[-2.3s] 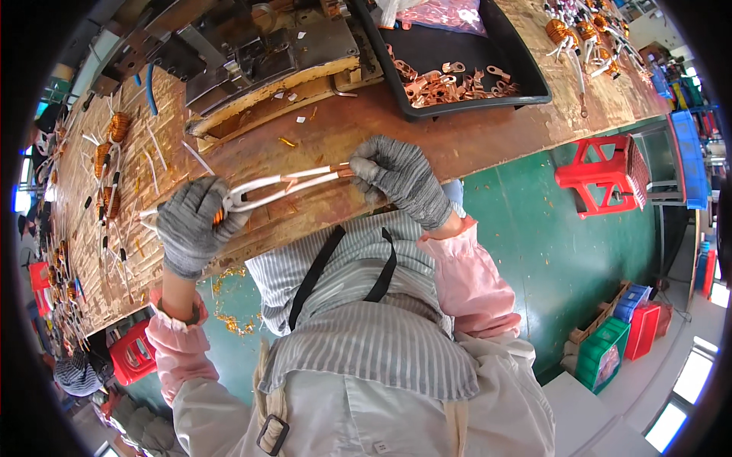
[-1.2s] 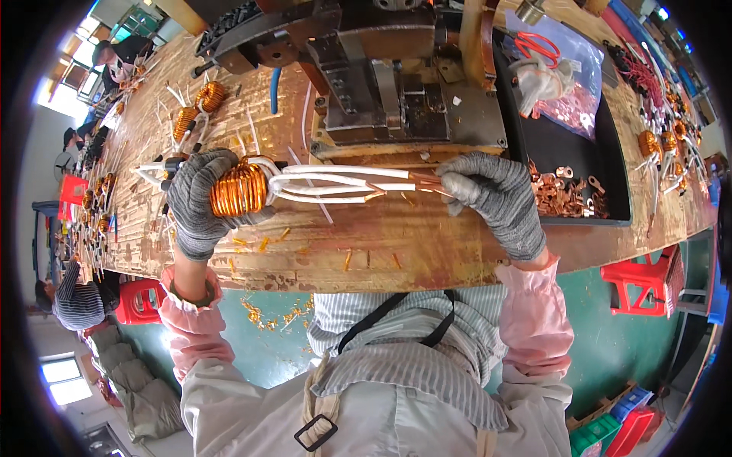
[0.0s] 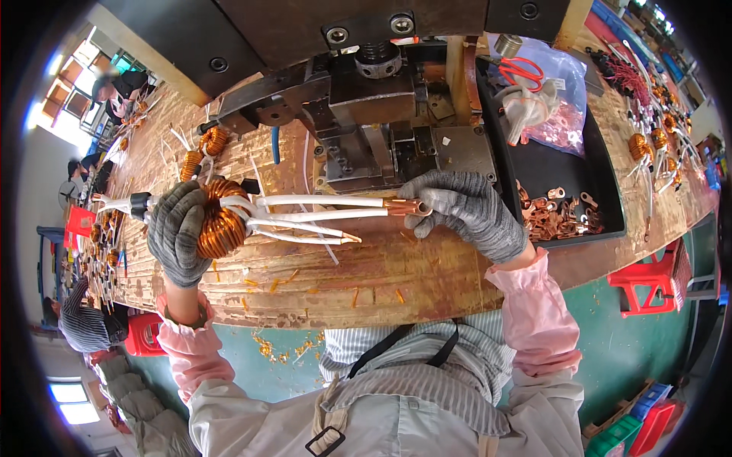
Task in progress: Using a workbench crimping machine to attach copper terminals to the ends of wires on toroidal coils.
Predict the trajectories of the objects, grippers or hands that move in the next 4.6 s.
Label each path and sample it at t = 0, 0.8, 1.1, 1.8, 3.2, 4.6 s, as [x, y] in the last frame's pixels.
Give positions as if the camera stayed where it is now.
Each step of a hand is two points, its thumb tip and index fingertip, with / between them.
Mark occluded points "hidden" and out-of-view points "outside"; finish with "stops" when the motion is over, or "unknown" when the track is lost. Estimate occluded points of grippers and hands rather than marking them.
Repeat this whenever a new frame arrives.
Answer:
copper toroidal coil with white leads: [221, 217] [228, 201] [228, 202] [230, 218] [231, 203] [227, 197]
copper ring terminal: [408, 208] [399, 172] [398, 173] [401, 186] [403, 160] [403, 154]
left hand: [211, 216]/[200, 205] [254, 221]/[221, 178] [253, 221]/[219, 177] [258, 237]/[222, 191] [256, 232]/[221, 177] [248, 222]/[217, 171]
right hand: [427, 197]/[408, 191] [423, 158]/[410, 154] [424, 160]/[409, 152] [420, 179]/[413, 175] [424, 150]/[412, 145] [492, 120]/[487, 114]

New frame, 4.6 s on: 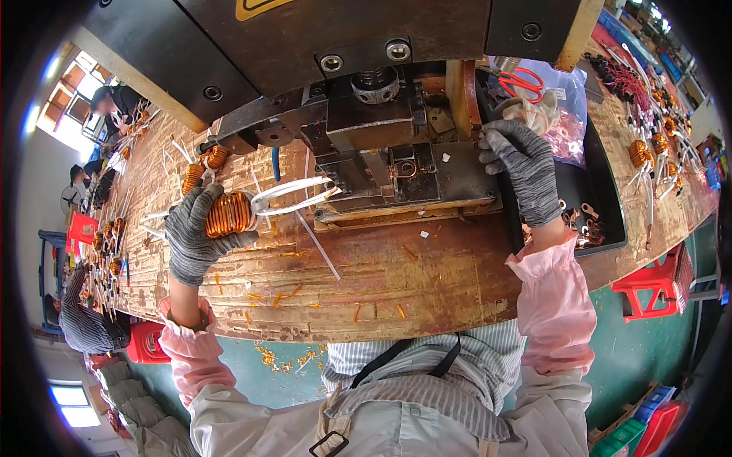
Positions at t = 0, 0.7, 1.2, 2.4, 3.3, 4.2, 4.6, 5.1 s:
copper toroidal coil with white leads: [229, 214] [230, 212] [217, 264] [303, 288] [309, 291] [541, 337] [663, 174] hidden
copper ring terminal: [403, 169] [402, 171] [395, 214] [439, 282] [426, 282] hidden hidden hidden
left hand: [250, 238]/[218, 188] [252, 237]/[220, 187] [245, 273]/[203, 240] [378, 291]/[388, 269] [324, 320]/[294, 259] [393, 342]/[385, 320] [387, 321]/[378, 300] [400, 318]/[394, 296]
right hand: [492, 135]/[487, 128] [510, 131]/[508, 123] [471, 173]/[463, 164] [451, 274]/[439, 288] [350, 303]/[350, 288] [542, 368]/[546, 352] [659, 211]/[660, 210] [655, 213]/[660, 206]

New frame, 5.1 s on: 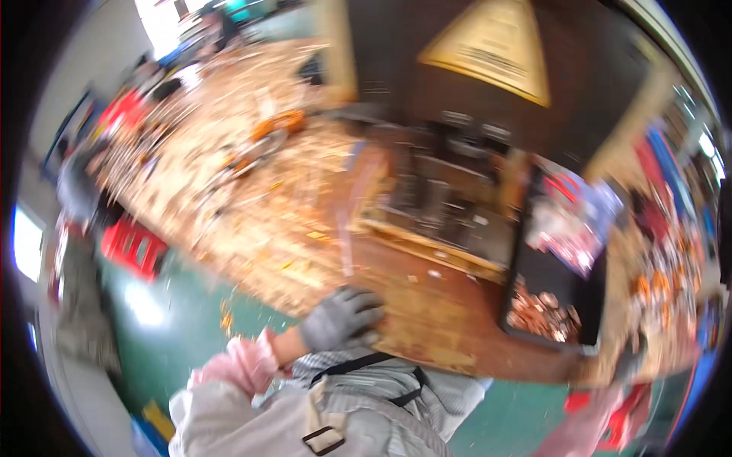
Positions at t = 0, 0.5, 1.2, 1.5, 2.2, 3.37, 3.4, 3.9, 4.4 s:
copper toroidal coil with white leads: [291, 121] [291, 121] [296, 168] [302, 163] [248, 96] [315, 271] stops
copper toroidal coil with white leads: [265, 131] [265, 131] [261, 172] [266, 164] stops
left hand: [376, 334]/[381, 313] [258, 155]/[251, 143] [247, 201]/[246, 189] [300, 187]/[297, 163] [249, 91]/[251, 86] [301, 301]/[315, 256] [304, 298]/[317, 252] [341, 306]/[329, 270] [341, 286]/[339, 277]
right hand: [632, 337]/[640, 332] [517, 350]/[521, 344] [497, 342]/[500, 335] [489, 339]/[495, 334] [493, 340]/[498, 337] [388, 323]/[398, 314] [388, 323]/[398, 316] [391, 326]/[393, 320] [376, 329]/[382, 316]

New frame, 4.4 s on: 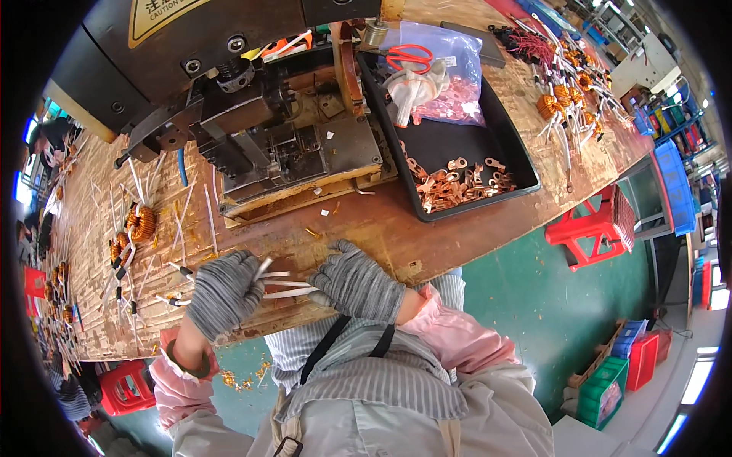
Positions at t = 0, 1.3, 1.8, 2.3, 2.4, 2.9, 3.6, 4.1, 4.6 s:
copper toroidal coil with white leads: [229, 286] [208, 289] stops
copper ring terminal: hidden hidden hidden hidden hidden [371, 245] [352, 265] [353, 267] [353, 270]
left hand: [258, 282]/[250, 276] [280, 295]/[267, 279] [279, 294]/[267, 270] [278, 290]/[270, 264] stops
right hand: [317, 296]/[315, 280] [475, 154]/[490, 148] [471, 155]/[490, 148] [483, 135]/[487, 140] [493, 128]/[493, 134] [376, 240]/[378, 231] [365, 255]/[358, 245] [366, 263]/[361, 254] [366, 267]/[357, 256]

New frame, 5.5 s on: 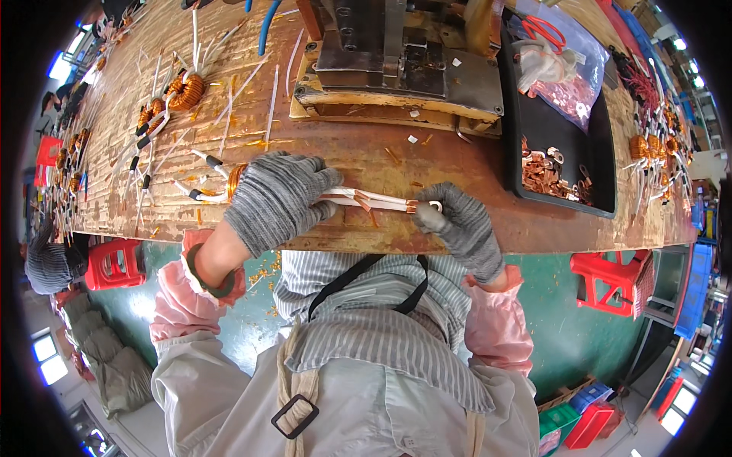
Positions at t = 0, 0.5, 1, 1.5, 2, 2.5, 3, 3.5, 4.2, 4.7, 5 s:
copper toroidal coil with white leads: [244, 183] [241, 182] [242, 183] [247, 184] [249, 184] [243, 181] [256, 186] [191, 101] [187, 81] [190, 67] [189, 68]
copper ring terminal: [423, 207] [417, 203] [419, 205] [409, 212] [416, 205] [418, 204] [415, 209] [402, 97] [392, 73] [401, 60] [401, 59]
left hand: [326, 209]/[328, 180] [326, 207]/[329, 178] [330, 208]/[331, 181] [317, 206]/[317, 178] [317, 194]/[323, 165] [309, 195]/[311, 164] [285, 213]/[261, 157] [227, 125]/[197, 67] [218, 103]/[192, 49] [219, 92]/[195, 37] [218, 93]/[195, 39]
right hand: [424, 211]/[420, 206] [426, 197]/[421, 201] [424, 200]/[425, 195] [412, 199]/[412, 194] [418, 193]/[417, 189] [430, 202]/[427, 198] [427, 208]/[426, 200] [430, 92]/[418, 87] [427, 70]/[414, 67] [422, 56]/[414, 54] [421, 58]/[415, 54]

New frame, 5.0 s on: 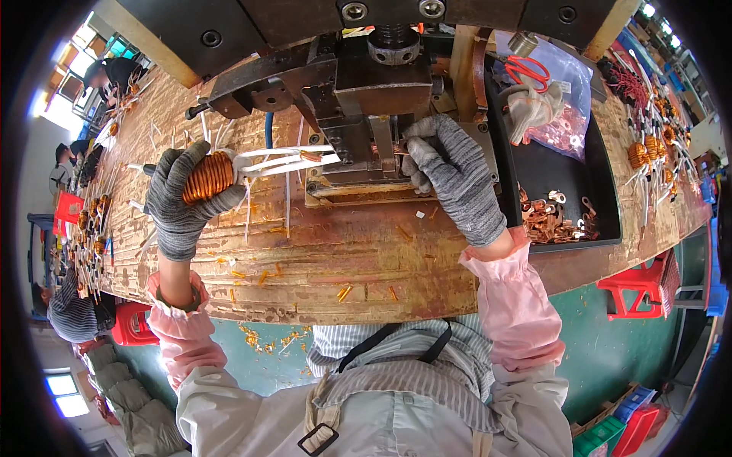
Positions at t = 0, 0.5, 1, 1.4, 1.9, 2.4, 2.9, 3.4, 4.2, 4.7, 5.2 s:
copper toroidal coil with white leads: [208, 177] [209, 174] [208, 174] [209, 174] [204, 194] [202, 258] [279, 300] [468, 292] hidden hidden hidden
copper toroidal coil with white leads: [204, 177] [204, 177] [204, 177] [204, 177] [204, 177] [204, 177] [204, 177] [204, 177] [200, 179] [200, 175] [221, 389]
copper ring terminal: [397, 147] [399, 145] [401, 142] [402, 141] [398, 163] [416, 252] hidden hidden hidden hidden hidden
right hand: [415, 144]/[409, 140] [417, 141]/[411, 138] [438, 133]/[438, 118] [539, 124]/[540, 113] [544, 125]/[542, 118] [411, 255]/[407, 247] [422, 333]/[438, 265] [487, 314]/[484, 298] [634, 185]/[642, 179] [605, 269]/[608, 258] [304, 384]/[254, 375]

